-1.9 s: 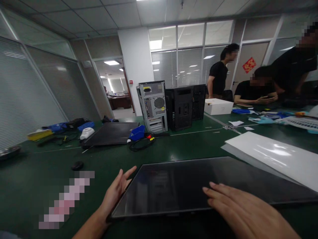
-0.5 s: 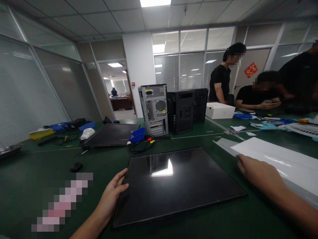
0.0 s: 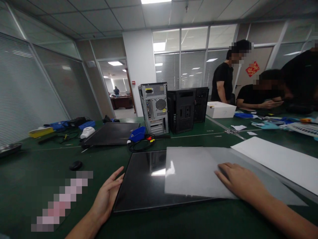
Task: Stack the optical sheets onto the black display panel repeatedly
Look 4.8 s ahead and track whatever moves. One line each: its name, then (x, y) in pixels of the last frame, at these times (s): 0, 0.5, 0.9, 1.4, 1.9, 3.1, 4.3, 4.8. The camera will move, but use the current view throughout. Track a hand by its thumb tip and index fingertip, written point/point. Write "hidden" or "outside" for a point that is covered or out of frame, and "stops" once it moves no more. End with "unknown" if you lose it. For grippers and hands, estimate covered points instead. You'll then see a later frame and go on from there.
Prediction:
glossy translucent optical sheet: (219, 173) (180, 175) (176, 175) (174, 175) (174, 176) (174, 176) hidden hidden
white reflector sheet: (283, 161) (283, 161) (283, 161) (283, 161) (281, 157) (215, 169) (174, 174) (174, 175)
right hand: (217, 173)/(217, 166) (216, 179)/(209, 169) (216, 186)/(206, 177) (220, 176)/(212, 167) (262, 163)/(267, 161) (226, 170)/(226, 167) (221, 177)/(214, 167) (243, 164)/(244, 153)

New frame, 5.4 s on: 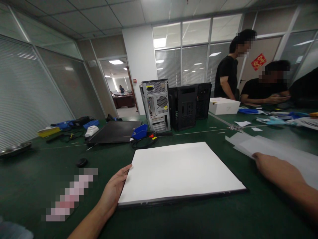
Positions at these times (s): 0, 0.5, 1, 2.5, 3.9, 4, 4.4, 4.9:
frosted translucent optical sheet: (281, 156) (225, 166) (216, 169) (178, 170) stops
frosted translucent optical sheet: hidden (285, 159) (285, 159) (285, 159) (284, 156) (284, 156) (281, 157) (250, 167)
right hand: (255, 160)/(253, 158) (230, 166)/(223, 163) (231, 162)/(227, 155) (225, 172)/(217, 158) (259, 159)/(267, 160) (259, 160)/(265, 162) (255, 159)/(260, 157) (223, 166)/(217, 154)

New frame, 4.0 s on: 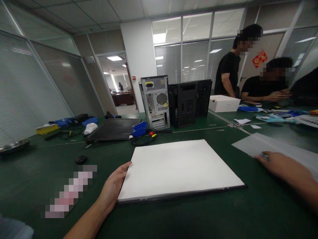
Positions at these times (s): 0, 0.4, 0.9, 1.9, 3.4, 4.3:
frosted translucent optical sheet: (283, 153) (281, 153) (250, 163) (203, 165) (180, 167) (176, 167)
right hand: (257, 157)/(263, 158) (254, 156)/(259, 154) (222, 163)/(217, 151) (235, 157)/(236, 154) (224, 167)/(219, 156) (223, 170)/(217, 157)

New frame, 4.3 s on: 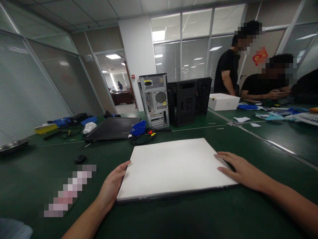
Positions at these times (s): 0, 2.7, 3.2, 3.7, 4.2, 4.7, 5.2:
black display panel: (175, 169) hidden hidden (202, 190) (185, 192) (179, 186) (164, 168)
glossy translucent optical sheet: hidden hidden hidden (233, 165) (223, 165) (230, 154) (229, 154)
left hand: (128, 171)/(131, 161) (129, 171)/(136, 162) (128, 171)/(135, 162) (127, 167)/(140, 166) (136, 181)/(138, 164) (128, 171)/(129, 162) (121, 170)/(119, 159)

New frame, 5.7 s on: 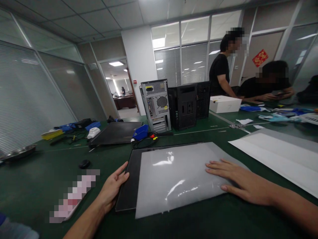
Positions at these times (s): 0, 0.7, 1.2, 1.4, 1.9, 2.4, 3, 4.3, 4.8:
black display panel: (171, 173) (177, 176) stops
glossy translucent optical sheet: (186, 176) (178, 176) (178, 173) (178, 173) (178, 173) hidden hidden hidden hidden
frosted translucent optical sheet: hidden hidden hidden (278, 161) (230, 173) (185, 183) (175, 175) stops
frosted translucent optical sheet: hidden hidden hidden hidden (289, 141) (289, 141) (289, 141) (289, 141) (282, 151)
left hand: (132, 174)/(128, 162) (137, 176)/(133, 165) (135, 175)/(131, 164) (136, 176)/(134, 167) (136, 176)/(135, 169) stops
right hand: (227, 190)/(210, 170) (222, 181)/(210, 166) unknown

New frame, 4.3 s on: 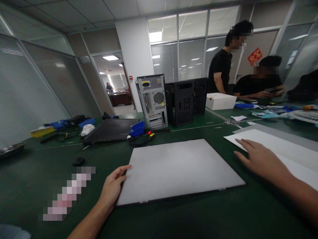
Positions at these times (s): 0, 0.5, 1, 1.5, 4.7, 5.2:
frosted translucent optical sheet: (283, 135) (274, 144) (245, 154) (212, 164) (174, 170) (174, 170)
right hand: (236, 153)/(237, 141) (252, 152)/(255, 148) (231, 160)/(225, 151) (220, 166)/(218, 157) unknown

